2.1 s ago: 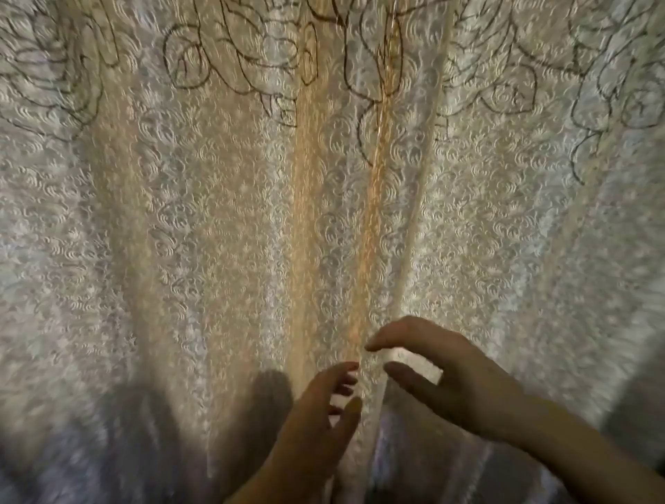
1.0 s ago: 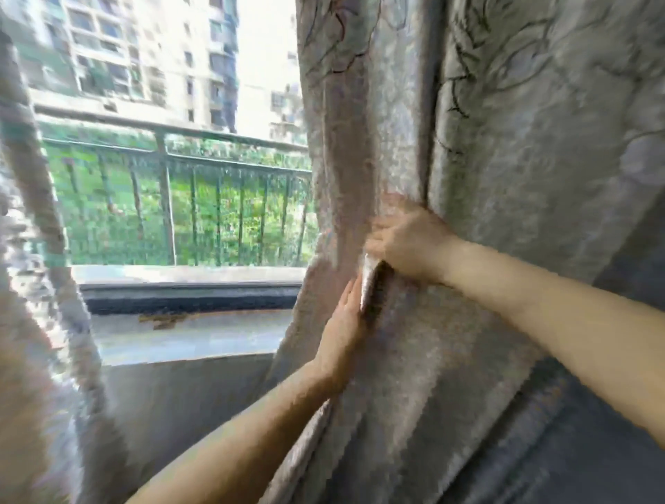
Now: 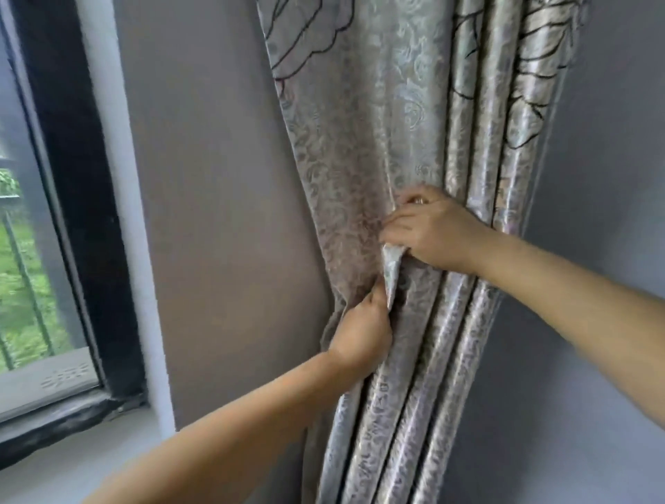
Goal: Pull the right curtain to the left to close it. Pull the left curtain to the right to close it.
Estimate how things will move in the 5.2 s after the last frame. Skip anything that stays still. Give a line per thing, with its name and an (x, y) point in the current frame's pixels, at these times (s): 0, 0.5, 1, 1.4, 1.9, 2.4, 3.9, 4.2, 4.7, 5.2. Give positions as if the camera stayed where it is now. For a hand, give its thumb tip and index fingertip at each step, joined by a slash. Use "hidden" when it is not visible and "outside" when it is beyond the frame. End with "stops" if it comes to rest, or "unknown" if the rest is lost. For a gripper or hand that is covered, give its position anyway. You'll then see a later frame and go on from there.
silver patterned curtain: (410, 229) (471, 235) (396, 250) outside stops
left hand: (372, 311)/(374, 276) (457, 298)/(452, 264) (432, 340)/(417, 307) outside unknown
right hand: (408, 229)/(390, 241) (485, 246)/(471, 236) (437, 315)/(415, 304) (327, 464)/(293, 423) outside unknown

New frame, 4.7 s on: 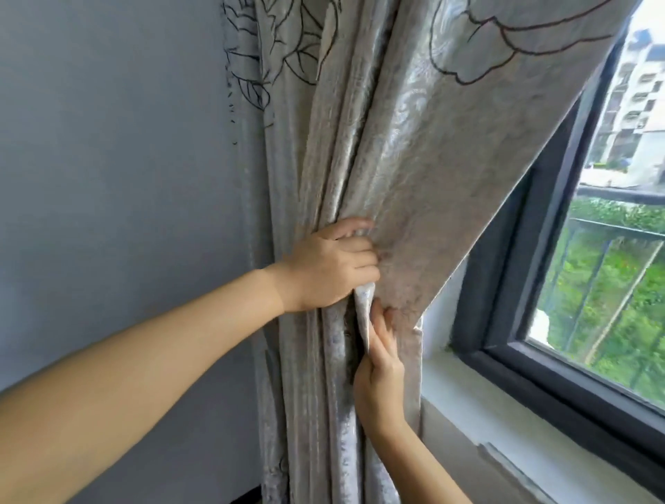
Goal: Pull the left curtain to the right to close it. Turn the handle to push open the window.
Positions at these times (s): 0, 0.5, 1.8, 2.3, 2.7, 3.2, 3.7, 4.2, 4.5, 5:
silver patterned curtain: (359, 218) (286, 181) (284, 252) (311, 333) (311, 333) (311, 333) hidden hidden hidden hidden
left hand: (362, 253)/(365, 272) (275, 211)/(286, 214) (274, 293)/(290, 289) (261, 480)/(281, 481) outside outside unknown
right hand: (381, 347)/(364, 296) (293, 261)/(291, 231) (292, 358)/(305, 335) outside unknown

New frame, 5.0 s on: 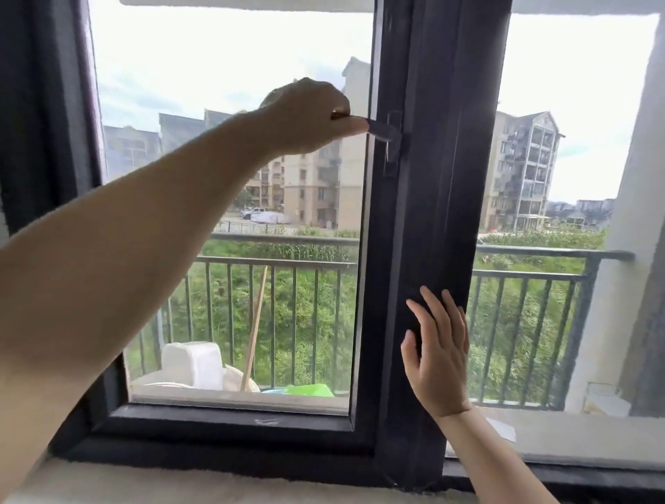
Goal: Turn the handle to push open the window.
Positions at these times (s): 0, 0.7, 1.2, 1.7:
black-framed casement window: (239, 218) (233, 222) (233, 238) (239, 235)
left hand: (365, 115)/(335, 128) (289, 281)/(294, 244) (294, 262)/(297, 230) (293, 255)/(290, 224)
right hand: (413, 327)/(411, 300) (305, 295)/(324, 263) (308, 267)/(319, 243) (292, 251)/(298, 233)

